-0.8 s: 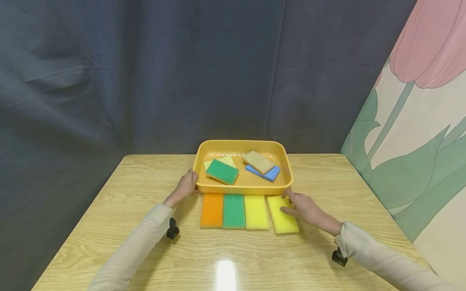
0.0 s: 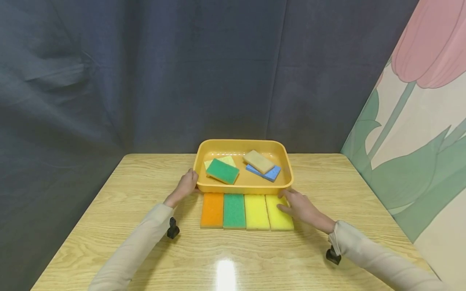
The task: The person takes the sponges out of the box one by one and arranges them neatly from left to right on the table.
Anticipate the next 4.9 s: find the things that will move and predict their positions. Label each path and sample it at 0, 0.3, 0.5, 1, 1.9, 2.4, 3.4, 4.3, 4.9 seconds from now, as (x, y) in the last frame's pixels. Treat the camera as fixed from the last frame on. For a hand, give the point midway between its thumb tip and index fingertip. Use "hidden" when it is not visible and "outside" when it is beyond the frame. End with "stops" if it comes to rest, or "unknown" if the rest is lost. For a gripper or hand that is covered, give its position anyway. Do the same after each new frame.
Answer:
right hand: (283, 202) (282, 202) (282, 203) (284, 202) (280, 192) (266, 186) (244, 176) (233, 173) (232, 170)

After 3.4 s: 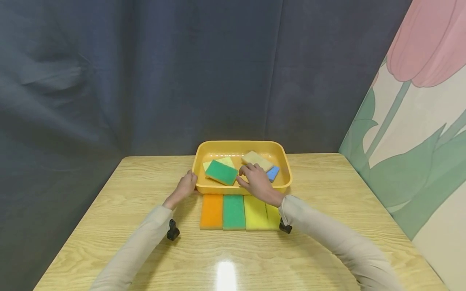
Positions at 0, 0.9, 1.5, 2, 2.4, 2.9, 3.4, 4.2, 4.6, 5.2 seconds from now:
right hand: (243, 177) (232, 174) (231, 171) (231, 174) (231, 175) (232, 174) (232, 175) (233, 176) (232, 175) (233, 171)

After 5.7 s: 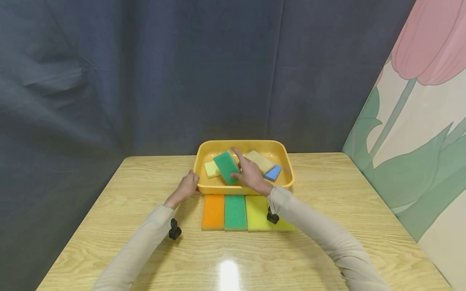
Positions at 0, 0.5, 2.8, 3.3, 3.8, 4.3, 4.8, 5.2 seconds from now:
green sponge: (227, 167) (229, 166) (224, 172) (222, 175) (222, 182) (220, 189) (219, 201) (217, 215)
right hand: (236, 162) (237, 161) (232, 166) (231, 170) (230, 176) (229, 183) (226, 189) (225, 201)

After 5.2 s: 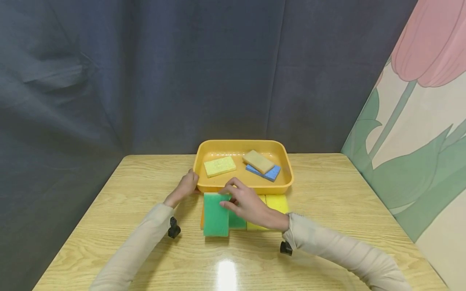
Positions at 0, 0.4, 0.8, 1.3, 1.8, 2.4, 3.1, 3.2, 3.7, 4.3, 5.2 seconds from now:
green sponge: (216, 215) (215, 226) (213, 237) (210, 251) (209, 254) (209, 254) (209, 250) stops
right hand: (225, 200) (223, 212) (221, 221) (219, 233) (217, 235) (219, 236) (218, 233) (218, 233) (218, 230) (223, 220) (238, 191)

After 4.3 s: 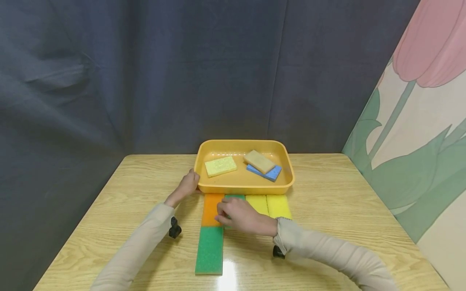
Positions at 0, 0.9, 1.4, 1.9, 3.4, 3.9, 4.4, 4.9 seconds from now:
right hand: (224, 220) (238, 191) (247, 182) (254, 174) (265, 167) (266, 170) (267, 172) (268, 164)

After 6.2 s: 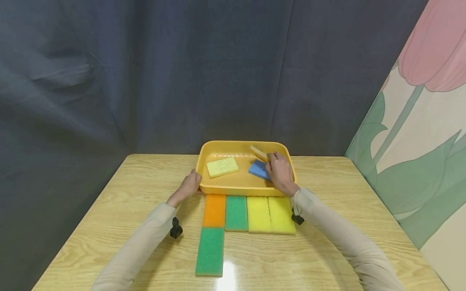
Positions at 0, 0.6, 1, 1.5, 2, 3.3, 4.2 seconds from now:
orange and tan sponge: (261, 154) (259, 154) (259, 154) (265, 153) (260, 162) (262, 164) (261, 167)

